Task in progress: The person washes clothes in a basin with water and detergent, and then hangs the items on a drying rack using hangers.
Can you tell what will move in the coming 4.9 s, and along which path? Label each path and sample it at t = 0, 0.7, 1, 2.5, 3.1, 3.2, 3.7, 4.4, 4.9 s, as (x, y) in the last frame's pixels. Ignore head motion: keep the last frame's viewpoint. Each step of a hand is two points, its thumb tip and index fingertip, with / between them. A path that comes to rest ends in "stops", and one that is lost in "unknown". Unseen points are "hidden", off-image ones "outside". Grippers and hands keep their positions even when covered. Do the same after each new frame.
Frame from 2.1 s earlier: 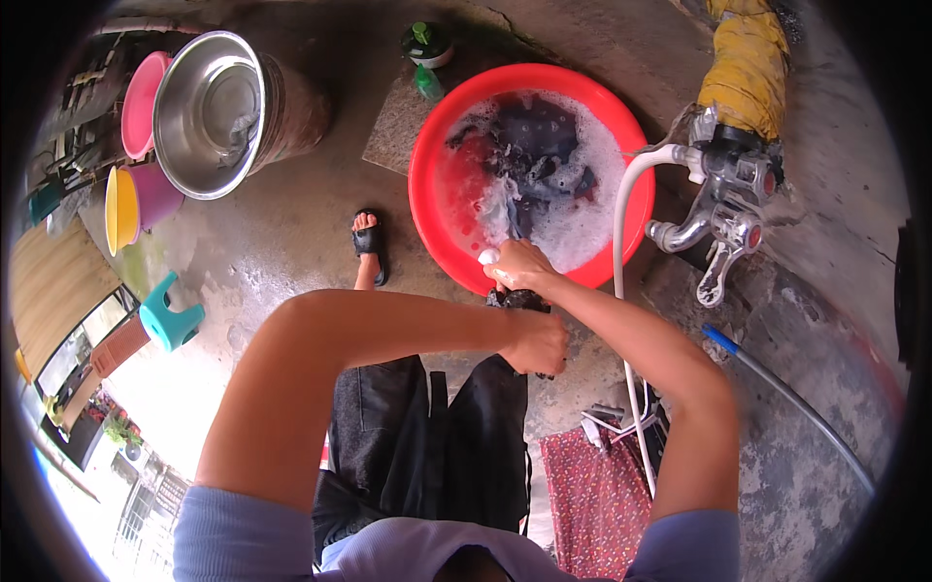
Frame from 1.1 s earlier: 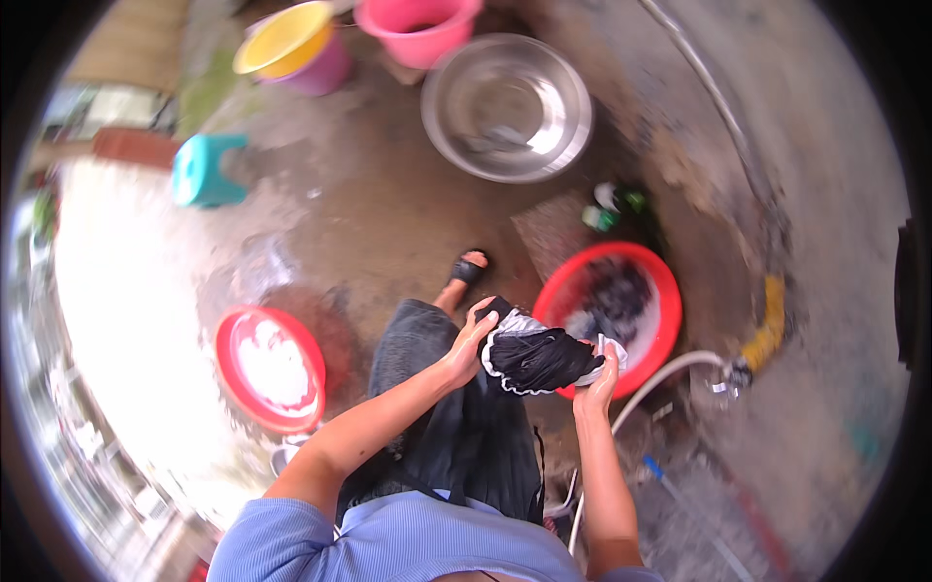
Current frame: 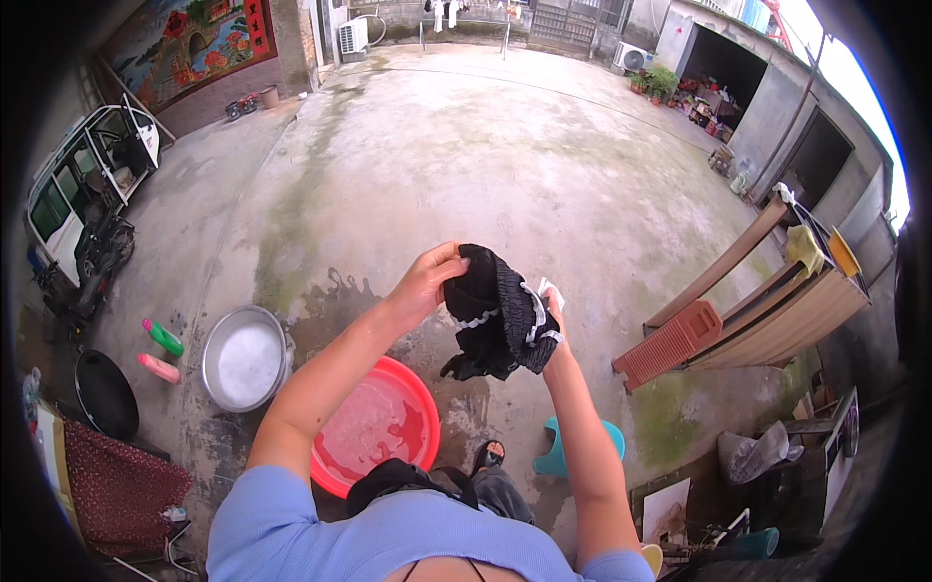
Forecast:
black shorts with white trim: (495, 313) (498, 103) (504, 67) (479, 24) (486, 28) (483, 24) (472, 29) (477, 17) (477, 11)
left hand: (470, 260)/(485, 249) (457, 79)/(461, 74) (480, 31)/(477, 32) (457, 20)/(460, 17) (476, 19)/(477, 19) (468, 13)/(470, 15) (460, 25)/(461, 26) (468, 13)/(469, 13) (480, 11)/(480, 10)
right hand: (554, 289)/(520, 296) (549, 65)/(545, 64) (554, 52)/(549, 52) (497, 23)/(496, 21) (499, 20)/(499, 21) (498, 17)/(498, 17) (488, 25)/(488, 26) (487, 18)/(485, 19) (490, 8)/(494, 10)

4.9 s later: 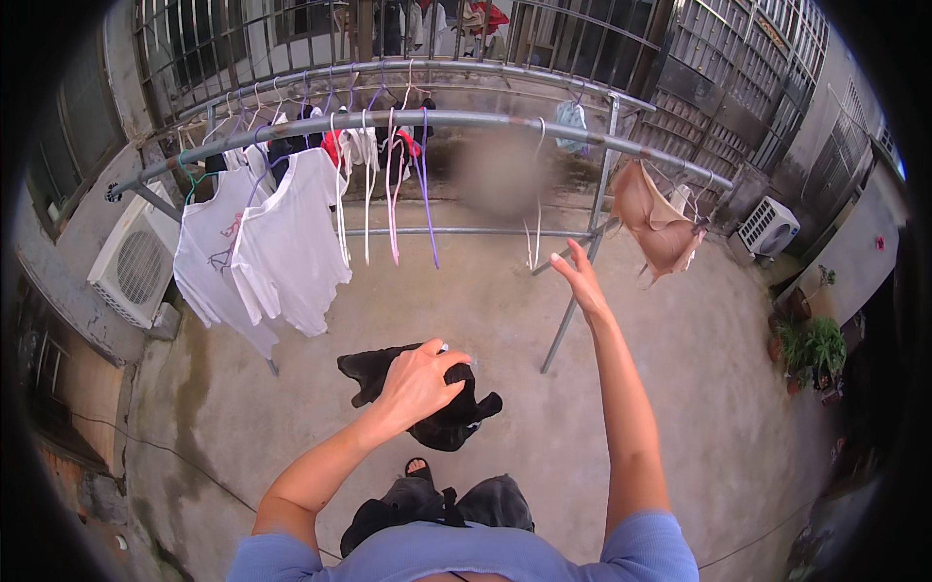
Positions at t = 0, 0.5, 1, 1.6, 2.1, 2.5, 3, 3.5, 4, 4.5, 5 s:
black shorts with white trim: (430, 400) (446, 329) (505, 325) (580, 246) (516, 291) (534, 282) (547, 259) (579, 258) (578, 275) (620, 269) (625, 283)
white clothes hanger: (534, 211) (537, 230) (566, 304) (651, 212) (514, 202) (561, 185) (560, 159) (623, 184) (602, 184) (640, 197) (653, 201)
left hand: (457, 380)/(464, 359) (406, 293)/(397, 284) (482, 255)/(468, 246) (620, 172)/(590, 168) (460, 196)/(437, 189) (497, 189)/(477, 184) (456, 147)/(460, 173) (552, 192)/(527, 195) (566, 137)/(549, 115) (558, 204)/(543, 200) (585, 206)/(573, 193)
right hand: (554, 258)/(571, 240) (558, 277)/(528, 279) (595, 345)/(565, 349) (651, 250)/(572, 271) (610, 302)/(611, 286) (587, 262)/(595, 239) (616, 187)/(611, 180) (635, 149)/(617, 116) (628, 209)/(631, 203) (711, 217)/(704, 201) (685, 261)/(685, 267)

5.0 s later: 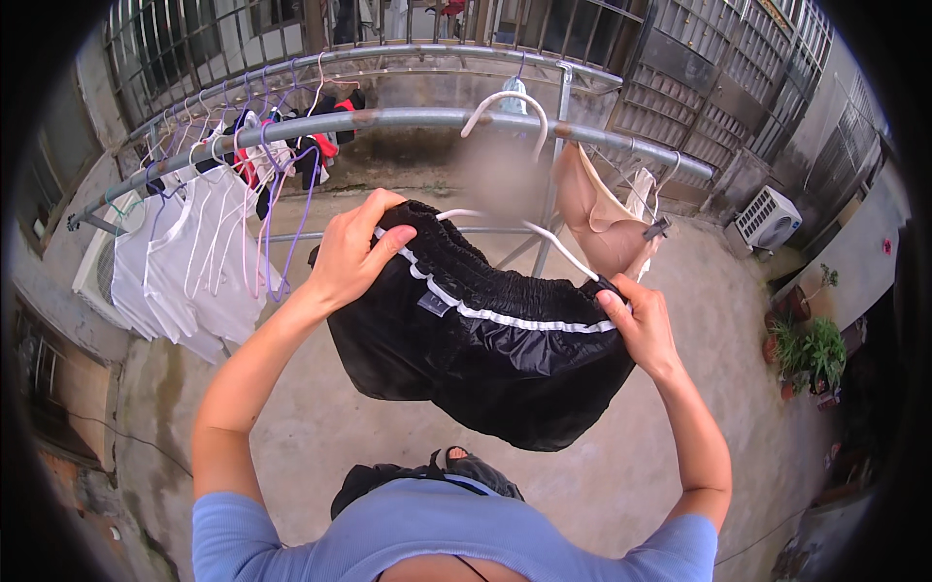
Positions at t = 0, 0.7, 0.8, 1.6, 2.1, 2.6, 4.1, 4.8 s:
black shorts with white trim: (481, 335) (509, 263) (499, 272) hidden hidden hidden hidden hidden
white clothes hanger: (510, 215) (540, 176) (525, 186) hidden hidden hidden hidden hidden
left hand: (413, 229)/(402, 211) (366, 452)/(367, 452) (349, 537)/(352, 537) outside outside unknown
right hand: (597, 296)/(604, 300) (569, 239)/(566, 250) (548, 249)/(562, 226) (321, 566)/(324, 556) unknown

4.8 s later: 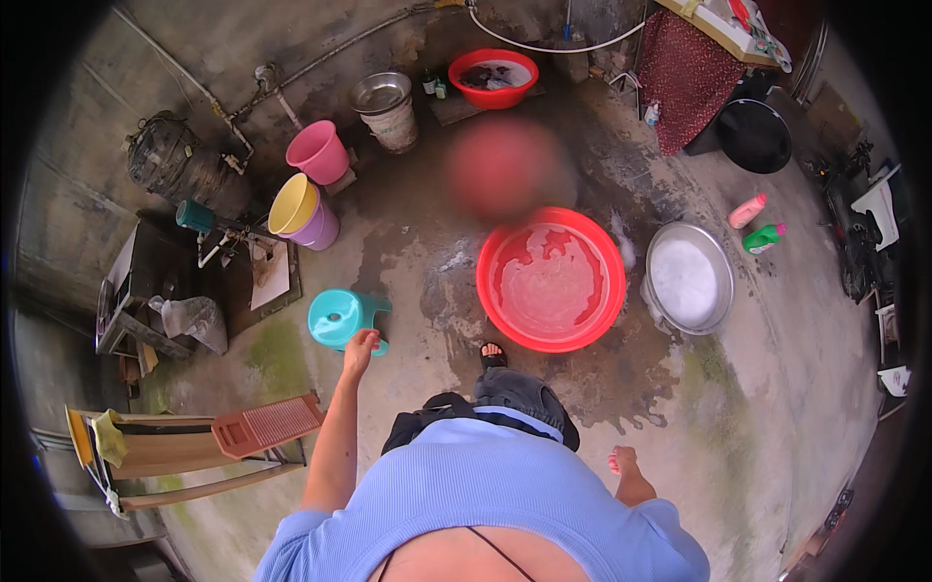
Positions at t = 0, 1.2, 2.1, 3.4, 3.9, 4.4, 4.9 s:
blue denim shorts: (492, 77) hidden (502, 94) (508, 72) (517, 61) (507, 90) (509, 98)
left hand: (374, 334)/(378, 334) (393, 141)/(393, 144) (509, 91)/(504, 88) (485, 71)/(482, 76) (491, 66)/(492, 69) (521, 74)/(520, 71) (501, 99)/(501, 110)
right hand: (614, 448)/(611, 451) (542, 74)/(541, 77) (512, 82)/(521, 78) (516, 34)/(521, 38) (523, 21)/(525, 29) (498, 72)/(504, 76) (507, 75)/(505, 79)

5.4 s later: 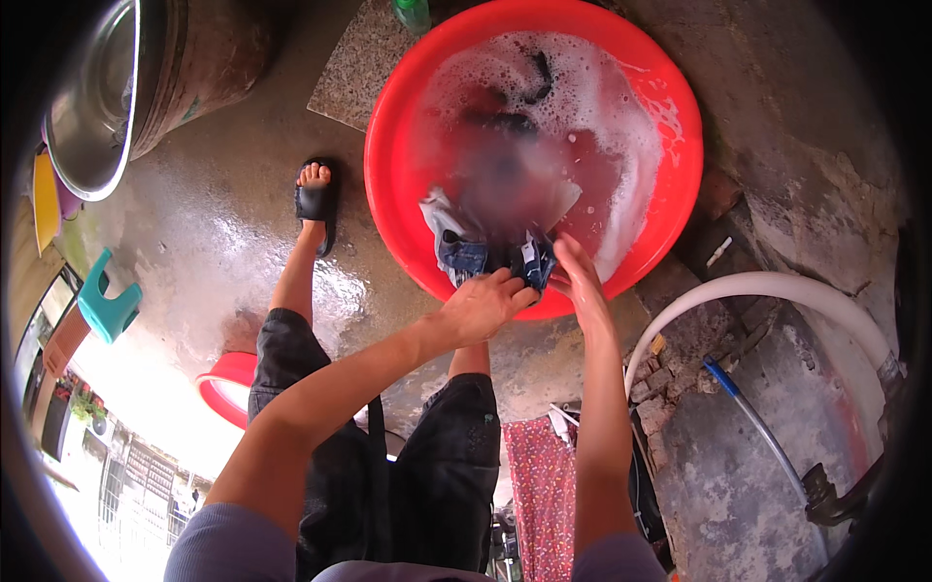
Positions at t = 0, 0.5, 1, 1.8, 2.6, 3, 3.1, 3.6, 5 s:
blue denim shorts: (499, 233) (489, 268) (498, 282) (528, 212) (532, 233) (606, 452) (576, 496) outside (559, 539)
left hand: (506, 311)/(528, 290) (394, 212)/(388, 189) (499, 414)/(529, 369) (489, 187)/(499, 158) (472, 194)/(478, 178) (336, 465)/(342, 481) (244, 483)/(230, 515) outside (526, 475)/(524, 412)
right hand: (562, 248)/(559, 240) (576, 349)/(573, 326) (540, 273)/(553, 253) (567, 244)/(599, 238) (578, 267)/(581, 261) (691, 504)/(700, 484) (682, 516)/(698, 501) outside outside

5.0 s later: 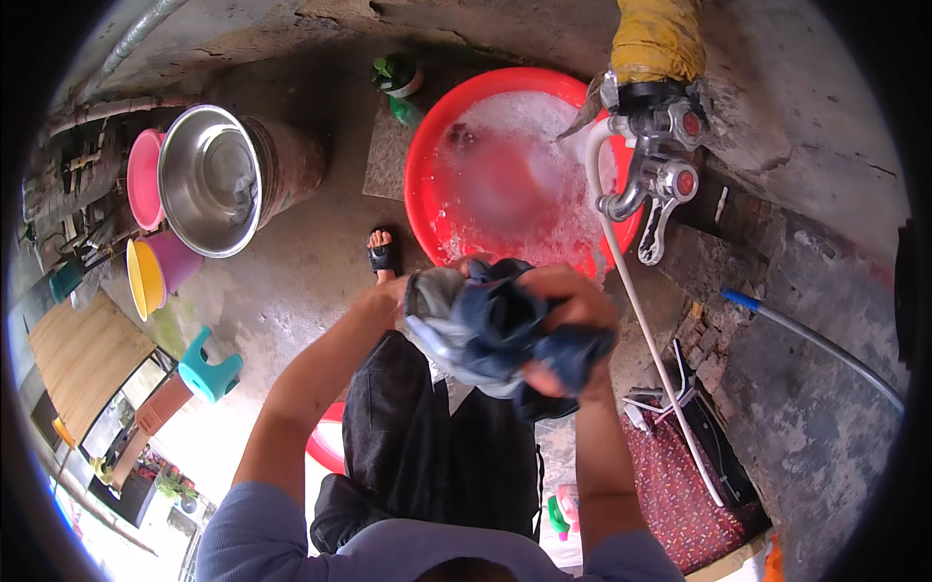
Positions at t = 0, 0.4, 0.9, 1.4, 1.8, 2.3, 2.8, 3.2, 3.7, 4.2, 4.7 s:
blue denim shorts: (502, 332) (524, 299) (523, 271) (515, 260) (518, 259) (517, 217) (496, 206) (499, 175) (531, 227) (543, 209) (517, 212)
chrome faucet lever handle: (657, 227) (657, 227) (657, 227) (657, 227) (708, 209) (703, 198) stops
left hand: (490, 314)/(492, 291) (488, 302)/(478, 265) (529, 365)/(539, 369) (458, 291)/(460, 257) (672, 268)/(692, 218) (542, 219)/(520, 147) (458, 164)/(489, 155) (418, 142)/(461, 141) (477, 173)/(520, 176) (520, 190)/(516, 174) (518, 177)/(514, 165)
right hand: (527, 358)/(539, 313) (607, 266)/(582, 251) (478, 225)/(473, 240) (571, 212)/(547, 210) (583, 218)/(580, 208) (573, 158)/(557, 160) (557, 222)/(552, 203) (587, 201)/(569, 177) (588, 265)/(600, 239) (612, 281)/(600, 267) (579, 217)/(581, 214)

